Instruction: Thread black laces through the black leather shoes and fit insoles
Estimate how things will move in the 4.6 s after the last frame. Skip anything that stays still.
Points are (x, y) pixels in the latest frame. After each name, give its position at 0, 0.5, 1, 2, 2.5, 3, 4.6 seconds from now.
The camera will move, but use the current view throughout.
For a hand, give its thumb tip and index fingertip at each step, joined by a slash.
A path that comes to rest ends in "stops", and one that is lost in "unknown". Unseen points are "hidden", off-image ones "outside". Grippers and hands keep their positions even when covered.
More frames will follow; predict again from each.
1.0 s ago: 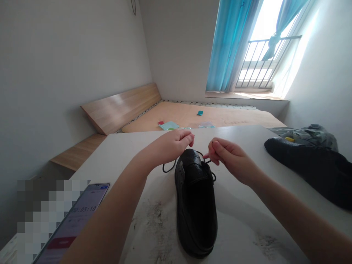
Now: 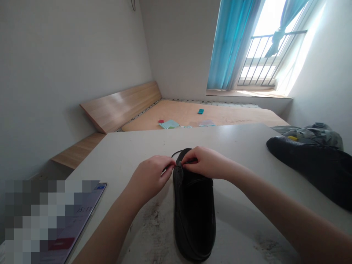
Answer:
black shoelace: (177, 153) (176, 152) (176, 152) (175, 152) (174, 152) (178, 152) (190, 150)
left hand: (172, 166)/(175, 167) (173, 165)/(173, 167) (172, 166)/(173, 168) (171, 167)/(172, 168) (175, 167)/(175, 167) (177, 165)/(182, 161) unknown
right hand: (185, 167)/(181, 170) (185, 168)/(182, 172) (182, 166)/(185, 172) (186, 170)/(191, 173) (183, 165)/(183, 171) (182, 162)/(187, 166) (190, 143)/(195, 152)

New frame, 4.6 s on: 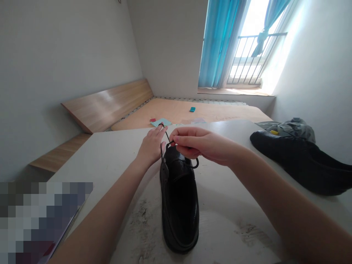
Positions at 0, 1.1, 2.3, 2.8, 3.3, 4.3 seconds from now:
black shoelace: (172, 144) (190, 106) (168, 142) (165, 142) (164, 142) (170, 133)

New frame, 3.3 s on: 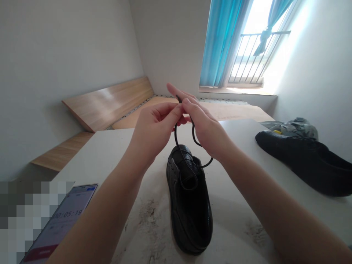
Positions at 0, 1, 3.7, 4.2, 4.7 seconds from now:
black shoelace: (178, 142) (185, 133) (228, 123) (207, 154) (188, 156)
left hand: (190, 104)/(189, 117) (192, 107)/(197, 117) (216, 131)/(224, 146) (178, 84)/(183, 115) unknown
right hand: (184, 98)/(165, 86) (184, 93)/(179, 100) unknown

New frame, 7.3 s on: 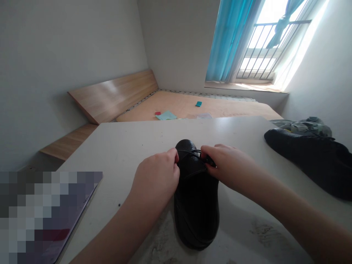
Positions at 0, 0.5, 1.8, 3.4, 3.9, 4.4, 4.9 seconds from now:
black shoelace: (193, 153) (192, 152) (222, 133) (211, 104) (214, 102) (194, 151) (197, 154)
right hand: (209, 164)/(205, 163) (207, 156)/(205, 160) (218, 63)/(228, 70) (246, 31)/(234, 24) unknown

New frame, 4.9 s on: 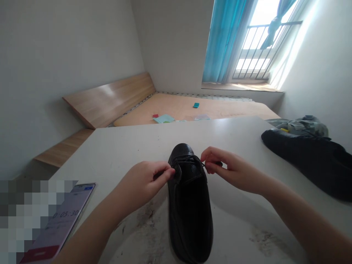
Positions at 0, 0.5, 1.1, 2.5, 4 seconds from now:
left hand: (173, 169)/(168, 181) (169, 171)/(167, 179) (171, 173)/(170, 178) (168, 172)/(178, 167) (171, 172)/(176, 172)
right hand: (207, 165)/(203, 165) (206, 168)/(200, 164) (203, 168)/(195, 165) (208, 170)/(198, 166) (212, 166)/(202, 160)

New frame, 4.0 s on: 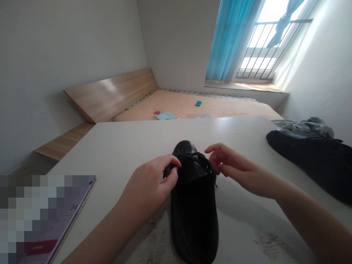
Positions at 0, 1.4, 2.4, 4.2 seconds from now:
black shoelace: (195, 155) (194, 156) (192, 153) (177, 155)
left hand: (175, 169)/(179, 170) (175, 169)/(180, 169) (171, 167)/(173, 170) (188, 150)/(189, 160)
right hand: (218, 165)/(207, 158) (211, 169)/(212, 173) (209, 167)/(206, 170) (176, 148)/(180, 154)

